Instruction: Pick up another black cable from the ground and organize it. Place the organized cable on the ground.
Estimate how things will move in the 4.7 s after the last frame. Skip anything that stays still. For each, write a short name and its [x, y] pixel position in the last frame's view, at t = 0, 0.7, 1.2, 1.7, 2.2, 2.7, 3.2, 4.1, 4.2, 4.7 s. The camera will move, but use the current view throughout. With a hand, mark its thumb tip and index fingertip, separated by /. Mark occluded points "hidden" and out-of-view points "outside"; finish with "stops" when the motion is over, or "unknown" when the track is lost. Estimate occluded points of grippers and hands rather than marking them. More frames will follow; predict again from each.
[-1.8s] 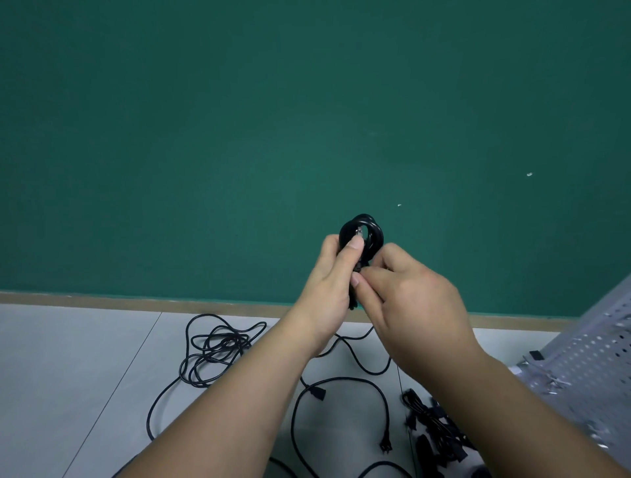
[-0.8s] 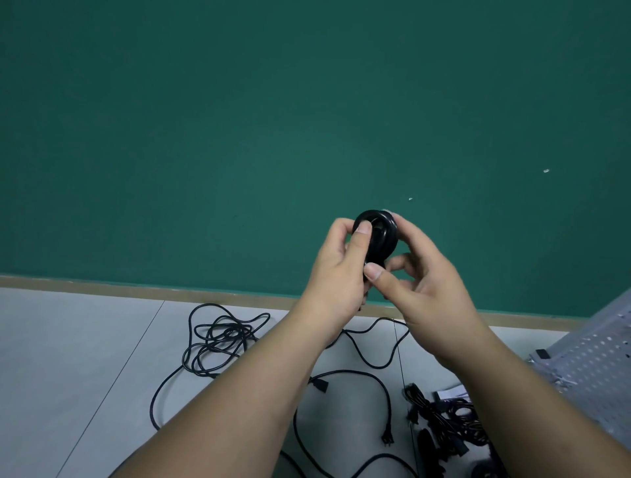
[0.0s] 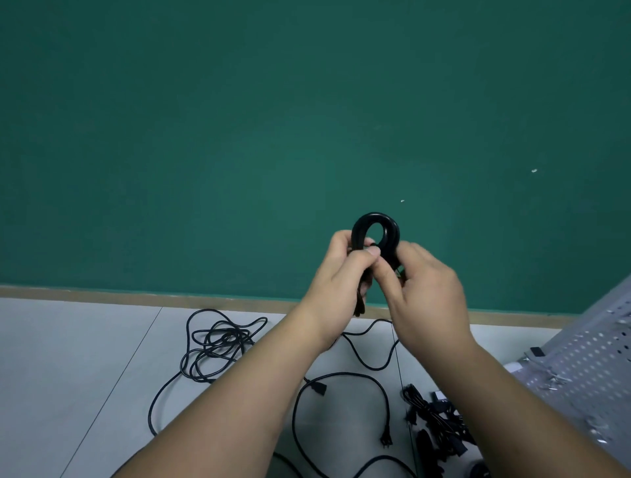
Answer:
short black power cable: [375, 252] [346, 257] [337, 259] [351, 256] [401, 312] [408, 311] [412, 374] [436, 444] [435, 443] [442, 436]
left hand: [373, 247]/[371, 250] [340, 228]/[349, 243] [364, 252]/[347, 250] [372, 244]/[351, 251] [437, 332]/[423, 334] [427, 318]/[403, 314] [418, 341]/[420, 354] [435, 440]/[437, 433] [434, 436]/[437, 429] [442, 420]/[442, 415]
right hand: [376, 254]/[386, 270] [369, 265]/[365, 242] [352, 283]/[345, 290] [394, 235]/[386, 225] [415, 229]/[409, 274] [430, 255]/[412, 275] [418, 368]/[404, 356] [441, 451]/[439, 439] [430, 458]/[437, 438] [449, 449]/[449, 428]

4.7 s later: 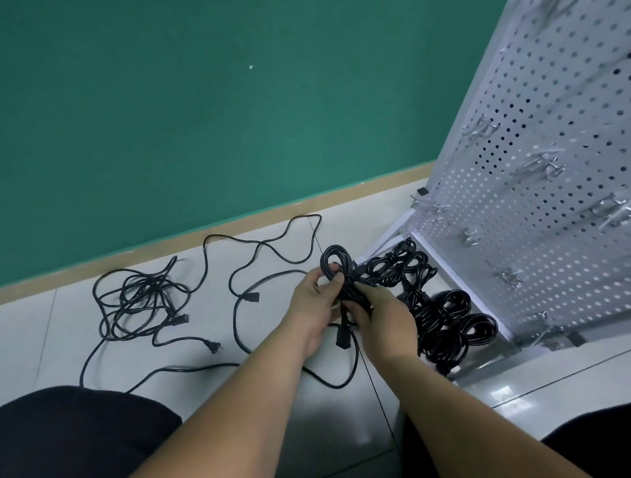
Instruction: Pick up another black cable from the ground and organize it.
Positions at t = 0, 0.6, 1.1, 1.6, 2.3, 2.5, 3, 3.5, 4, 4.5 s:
short black power cable: [344, 289] [363, 317] [347, 309] stops
long black power cable: [229, 365] [229, 365] [229, 365] [229, 365] [155, 355] [127, 360] outside outside outside outside
left hand: [341, 276]/[342, 272] [356, 323]/[363, 321] [353, 326]/[350, 323] [318, 344]/[310, 327] [259, 346]/[248, 333] [259, 329]/[251, 312] [220, 226]/[230, 220] [100, 148]/[89, 126] [146, 154]/[165, 172] [131, 151]/[169, 161]
right hand: [351, 296]/[351, 280] [366, 340]/[373, 334] [398, 346]/[396, 323] [348, 325]/[346, 303] [308, 322]/[307, 305] [289, 304]/[286, 289] [205, 214]/[201, 203] [157, 195]/[157, 223] [170, 133]/[147, 137] [148, 141]/[143, 148]

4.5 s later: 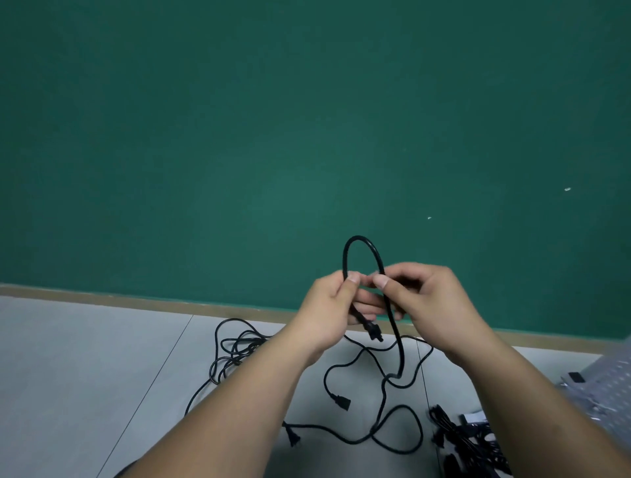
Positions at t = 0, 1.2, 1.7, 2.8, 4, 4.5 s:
long black power cable: [398, 365] [366, 349] [337, 308] [382, 318] [383, 320] [386, 310]
left hand: [353, 274]/[372, 288] [385, 284]/[392, 299] [304, 242]/[315, 245] [382, 313]/[391, 309] [396, 319]/[407, 329] [397, 309]/[408, 306]
right hand: [377, 278]/[372, 282] [401, 258]/[394, 246] [356, 299]/[339, 333] [383, 278]/[401, 263] [406, 261]/[400, 259] [416, 250]/[399, 258]

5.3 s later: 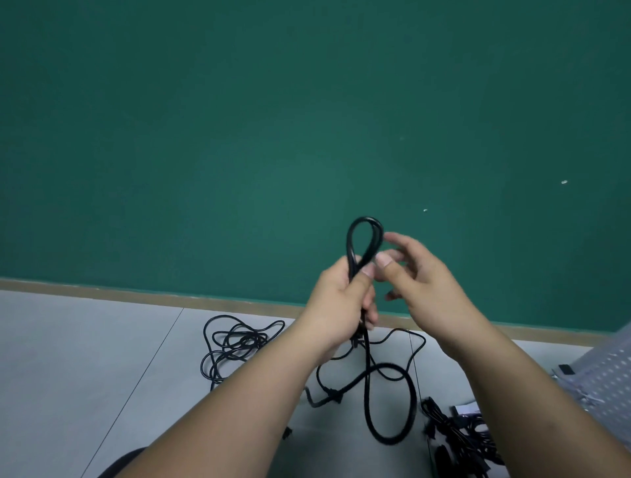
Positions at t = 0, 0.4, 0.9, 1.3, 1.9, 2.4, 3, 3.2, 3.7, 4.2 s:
long black power cable: [362, 291] [316, 259] [300, 249] [282, 240] [381, 296] [364, 275] [382, 301] [376, 288] [370, 288] [304, 244]
left hand: [369, 268]/[373, 278] [322, 234]/[330, 244] [302, 226]/[312, 234] [286, 229]/[294, 240] [400, 308]/[394, 302] [357, 290]/[373, 284] [396, 301]/[416, 300] [389, 278]/[406, 292] [387, 287]/[385, 297] [317, 230]/[319, 233]
right hand: [379, 258]/[380, 237] [343, 326]/[340, 311] [347, 314]/[338, 305] [383, 276]/[376, 279] [391, 258]/[409, 249] [393, 251]/[394, 245] [406, 245]/[390, 241] [407, 239]/[392, 235] [403, 246]/[385, 240] [347, 303]/[340, 319]

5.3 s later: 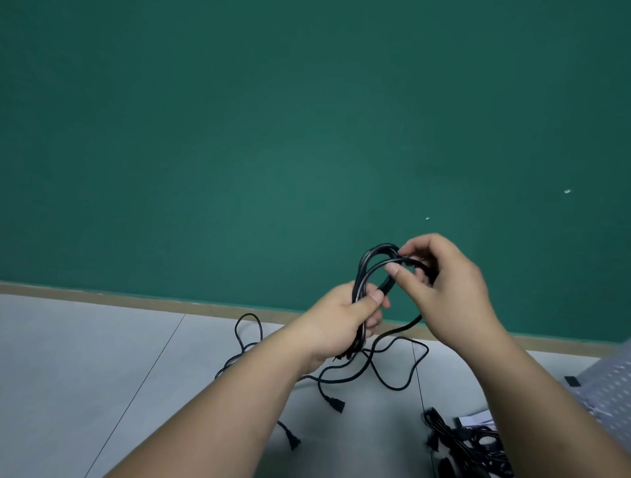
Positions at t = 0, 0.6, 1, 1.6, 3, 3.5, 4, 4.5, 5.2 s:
long black power cable: [369, 296] [359, 288] [366, 291] [278, 241] [370, 291] [356, 283] [363, 290] [256, 242] [368, 289]
left hand: [377, 293]/[383, 308] [372, 288]/[375, 306] [387, 291]/[387, 312] [292, 220]/[299, 227] [380, 284]/[385, 305] [375, 281]/[381, 297] [389, 281]/[390, 298] [269, 225]/[279, 238] [390, 265]/[386, 307]
right hand: [390, 268]/[403, 259] [387, 265]/[380, 292] [391, 264]/[393, 294] [345, 325]/[343, 349] [383, 259]/[405, 252] [389, 252]/[388, 259] [395, 253]/[386, 261] [370, 306]/[371, 327] [402, 239]/[401, 244]

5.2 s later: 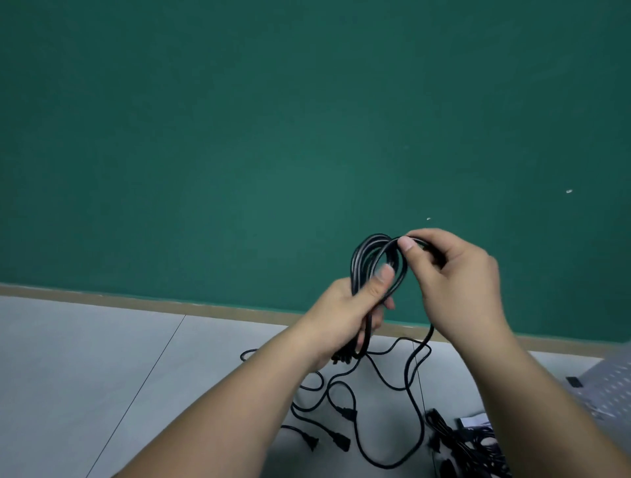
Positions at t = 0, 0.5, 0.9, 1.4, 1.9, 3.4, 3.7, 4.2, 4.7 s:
long black power cable: [370, 291] [367, 293] [360, 287] [360, 296] [272, 246] [352, 284] [365, 293] [377, 309] [373, 312]
left hand: [392, 267]/[388, 308] [383, 289]/[388, 307] [378, 283]/[388, 293] [386, 297]/[381, 310] [287, 226]/[295, 235] [381, 284]/[360, 299] [386, 295]/[390, 305] [402, 308]/[410, 326] [405, 315]/[401, 325]
right hand: [405, 240]/[403, 245] [405, 249]/[390, 249] [390, 262]/[387, 267] [389, 267]/[386, 267] [353, 321]/[348, 334] [400, 254]/[397, 257] [398, 255]/[398, 263] [405, 250]/[405, 254] [397, 258]/[395, 261]

